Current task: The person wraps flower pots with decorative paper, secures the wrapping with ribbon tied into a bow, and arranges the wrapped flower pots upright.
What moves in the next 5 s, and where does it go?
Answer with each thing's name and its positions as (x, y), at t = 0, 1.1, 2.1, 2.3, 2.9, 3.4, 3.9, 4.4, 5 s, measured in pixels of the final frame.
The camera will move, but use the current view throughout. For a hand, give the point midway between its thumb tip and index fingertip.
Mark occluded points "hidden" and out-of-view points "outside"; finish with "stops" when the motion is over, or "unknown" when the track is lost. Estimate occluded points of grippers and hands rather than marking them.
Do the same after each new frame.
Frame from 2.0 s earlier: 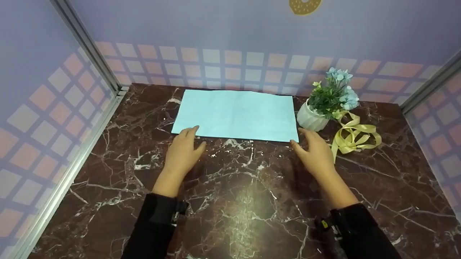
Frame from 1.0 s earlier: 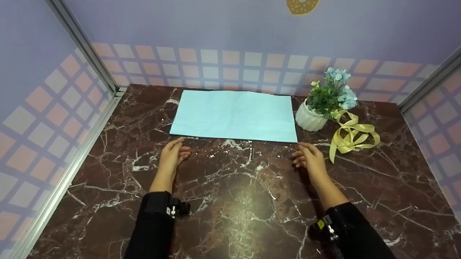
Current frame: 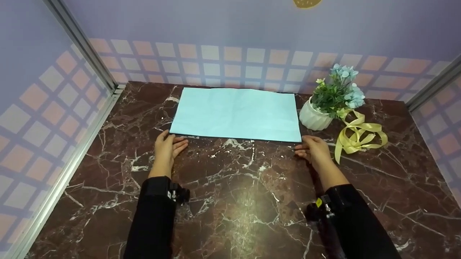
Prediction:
blue and pink wrapping paper: (237, 114) (237, 112) (237, 110) (237, 109) (238, 106) (239, 104) (239, 114) (236, 134) (237, 137)
left hand: (168, 130) (169, 125) (164, 122) (165, 122) (169, 123) (165, 122) (164, 123) (174, 129) (145, 134)

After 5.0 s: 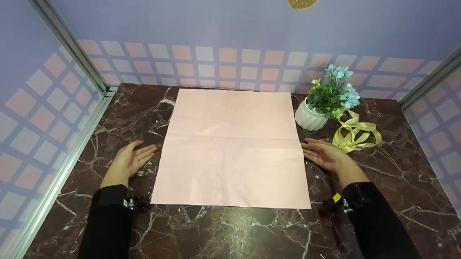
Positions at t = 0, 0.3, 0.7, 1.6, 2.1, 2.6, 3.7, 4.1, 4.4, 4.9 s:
left hand: (139, 138) (149, 132) (186, 132) unknown
right hand: (303, 138) (303, 138) (288, 140) (275, 156) (275, 155) (280, 150) (317, 122) (316, 112) stops

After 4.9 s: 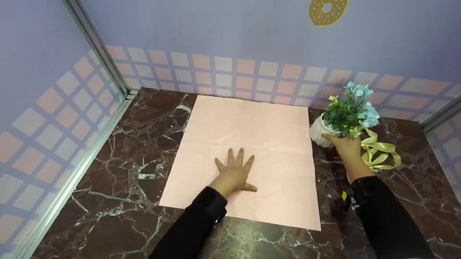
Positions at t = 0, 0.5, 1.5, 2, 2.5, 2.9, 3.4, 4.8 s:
blue and pink wrapping paper: (246, 150) (247, 151) (264, 152) (273, 153) stops
white pot with blue flowers: (338, 122) (343, 126) (337, 133) (329, 138) (324, 141) (326, 144) (326, 146) (331, 143)
right hand: (333, 125) (340, 125) (333, 135) (326, 141) (322, 147) (321, 151) (317, 151) (306, 157)

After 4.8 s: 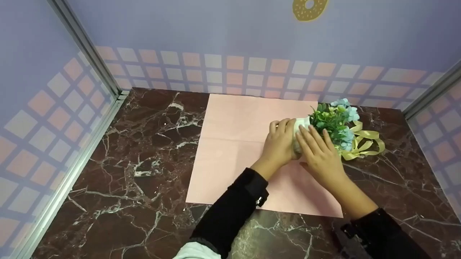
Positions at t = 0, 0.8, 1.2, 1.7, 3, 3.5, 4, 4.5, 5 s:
left hand: (293, 134) (297, 132) (298, 129) (299, 129) (293, 129) (289, 130) (273, 130) (237, 122) (213, 131)
right hand: (296, 146) (303, 131) (302, 133) (302, 131) (300, 120) (296, 113) (297, 114) (296, 116) (295, 118)

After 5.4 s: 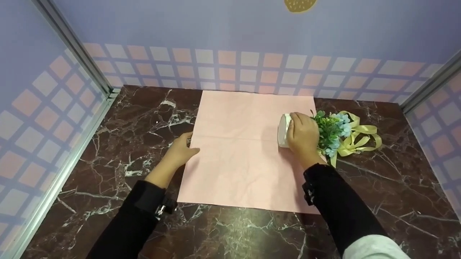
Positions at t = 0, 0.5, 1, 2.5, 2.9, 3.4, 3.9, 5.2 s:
left hand: (192, 138) (186, 148) (187, 149) (201, 122) (204, 115) (208, 117) (205, 118) (217, 124)
right hand: (289, 114) (290, 112) (291, 109) (291, 109) (291, 109) (287, 108) (255, 110) (241, 122)

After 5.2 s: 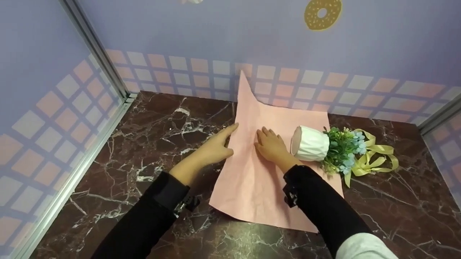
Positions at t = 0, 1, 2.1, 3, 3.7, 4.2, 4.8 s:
blue and pink wrapping paper: (265, 158) (270, 158) (271, 163) (281, 160) (299, 159) stops
left hand: (231, 135) (235, 136) (231, 147) (253, 192) (284, 209) (291, 213) (291, 213)
right hand: (254, 134) (243, 145) (231, 122) (289, 108) (314, 113) (315, 117) (315, 119)

